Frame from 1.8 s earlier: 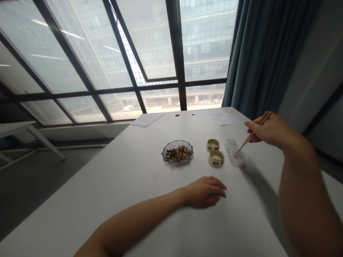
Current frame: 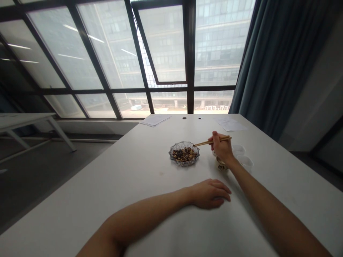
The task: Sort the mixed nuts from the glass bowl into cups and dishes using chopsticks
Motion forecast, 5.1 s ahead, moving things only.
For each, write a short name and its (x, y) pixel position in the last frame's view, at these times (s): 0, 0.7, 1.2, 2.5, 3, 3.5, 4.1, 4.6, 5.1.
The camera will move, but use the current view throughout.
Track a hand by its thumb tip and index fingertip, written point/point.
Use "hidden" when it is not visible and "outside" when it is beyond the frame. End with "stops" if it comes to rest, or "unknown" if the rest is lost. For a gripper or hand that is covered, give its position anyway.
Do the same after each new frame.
pair of wooden chopsticks: (212, 141) (275, 129) (264, 133) (208, 147) (207, 148) (206, 149) (243, 133) (266, 138) (264, 135)
small dark dried fruit piece: (193, 146) (243, 139) (240, 145) hidden hidden hidden hidden hidden hidden
small dark dried fruit piece: hidden hidden hidden hidden hidden hidden (225, 144) (246, 156) hidden
right hand: (214, 130)/(209, 140) (280, 113)/(269, 126) (262, 122)/(260, 130) (205, 140)/(207, 149) (203, 142)/(205, 151) (201, 143)/(205, 153) (236, 123)/(237, 132) (258, 124)/(261, 135) (258, 122)/(259, 132)

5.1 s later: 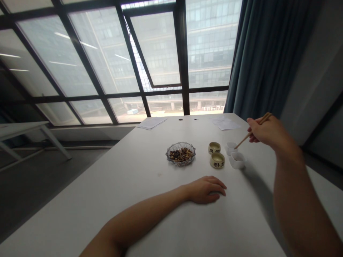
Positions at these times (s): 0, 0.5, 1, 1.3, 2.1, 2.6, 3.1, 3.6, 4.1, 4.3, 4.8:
pair of wooden chopsticks: (252, 131) (215, 136) (199, 149) (201, 146) (245, 128) (254, 132) (254, 134) (253, 134) (252, 133) (260, 135) (255, 145)
small dark dried fruit piece: hidden hidden hidden hidden (224, 142) (236, 150) (238, 152) hidden hidden hidden hidden
right hand: (247, 119)/(248, 129) (209, 127)/(210, 136) (194, 142)/(197, 149) (196, 138)/(198, 147) (238, 118)/(238, 128) (246, 121)/(248, 129) (246, 122)/(248, 130) (244, 123)/(248, 132) (243, 123)/(247, 131) (249, 127)/(252, 133) (246, 140)/(250, 149)

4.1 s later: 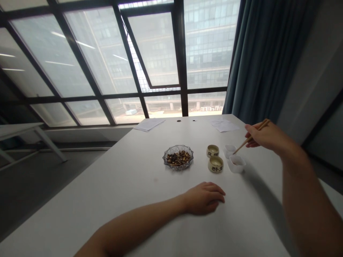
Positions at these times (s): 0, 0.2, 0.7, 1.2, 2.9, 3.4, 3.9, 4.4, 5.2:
pair of wooden chopsticks: (251, 137) (259, 139) (254, 149) (249, 150) (258, 140) (260, 150) hidden hidden (266, 175)
small square white plastic dish: (236, 164) (236, 164) (236, 164) (236, 164) (236, 164) (236, 163) hidden hidden (242, 175)
right hand: (242, 126)/(245, 135) (247, 130)/(251, 137) (245, 144)/(249, 153) (240, 150)/(246, 158) (249, 135)/(258, 146) (250, 143)/(260, 157) unknown

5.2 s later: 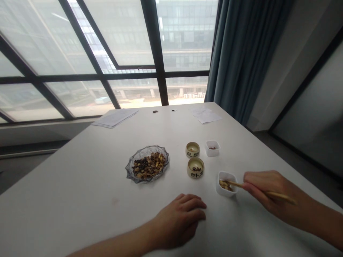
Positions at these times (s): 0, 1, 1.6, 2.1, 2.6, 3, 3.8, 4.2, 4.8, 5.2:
pair of wooden chopsticks: (257, 191) (284, 170) (283, 165) (238, 163) (228, 152) (229, 155) (236, 154) (233, 157) stops
small square white plastic dish: (227, 183) (226, 186) (226, 186) (223, 177) (219, 168) (223, 176) (219, 175) (220, 181) (220, 174) (218, 175)
left hand: (196, 223)/(206, 222) (196, 224)/(206, 222) (197, 224)/(206, 222) (197, 223)/(206, 221) (197, 223)/(207, 221) (197, 222)/(206, 220) (198, 223)/(207, 220) (205, 219)/(214, 211) (227, 194)/(225, 190) (223, 192)/(221, 189)
right hand: (241, 185)/(258, 199) (267, 156)/(265, 173) (264, 148)/(262, 166) (231, 152)/(237, 166) (224, 139)/(227, 153) (223, 141)/(227, 155) (231, 137)/(233, 151) (229, 139)/(231, 154) (227, 140)/(230, 153) (227, 141)/(229, 156)

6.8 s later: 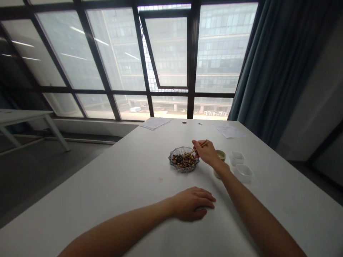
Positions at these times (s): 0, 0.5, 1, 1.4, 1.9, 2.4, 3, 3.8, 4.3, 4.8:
pair of wooden chopsticks: (197, 148) (201, 147) (260, 136) (258, 142) (223, 139) (202, 151) (209, 146) (264, 139) (258, 143) (238, 134)
small dark dried fruit piece: hidden hidden (235, 145) (240, 154) hidden hidden hidden hidden hidden hidden
small dark dried fruit piece: hidden hidden hidden hidden hidden hidden (193, 153) (239, 149) hidden hidden
right hand: (192, 140)/(194, 150) (200, 135)/(199, 147) (262, 123)/(255, 135) (257, 131)/(256, 135) (223, 127)/(220, 138) (197, 143)/(198, 152) (209, 134)/(206, 145) (266, 128)/(259, 136) (258, 132)/(257, 135) (239, 121)/(234, 133)

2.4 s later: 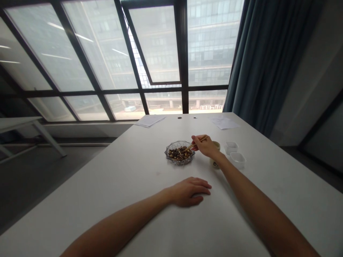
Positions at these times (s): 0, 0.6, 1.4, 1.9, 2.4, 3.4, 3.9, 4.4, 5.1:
pair of wooden chopsticks: (196, 143) (202, 138) (255, 127) (249, 131) (229, 124) (201, 141) (200, 143) (203, 140) (235, 125)
small dark dried fruit piece: hidden (187, 146) (232, 139) hidden hidden hidden hidden hidden hidden
right hand: (191, 136)/(192, 144) (201, 126)/(199, 137) (256, 116)/(250, 124) (249, 121)/(248, 124) (230, 111)/(226, 123) (196, 132)/(198, 141) (195, 134)/(197, 144) (198, 130)/(200, 140) (236, 109)/(232, 122)

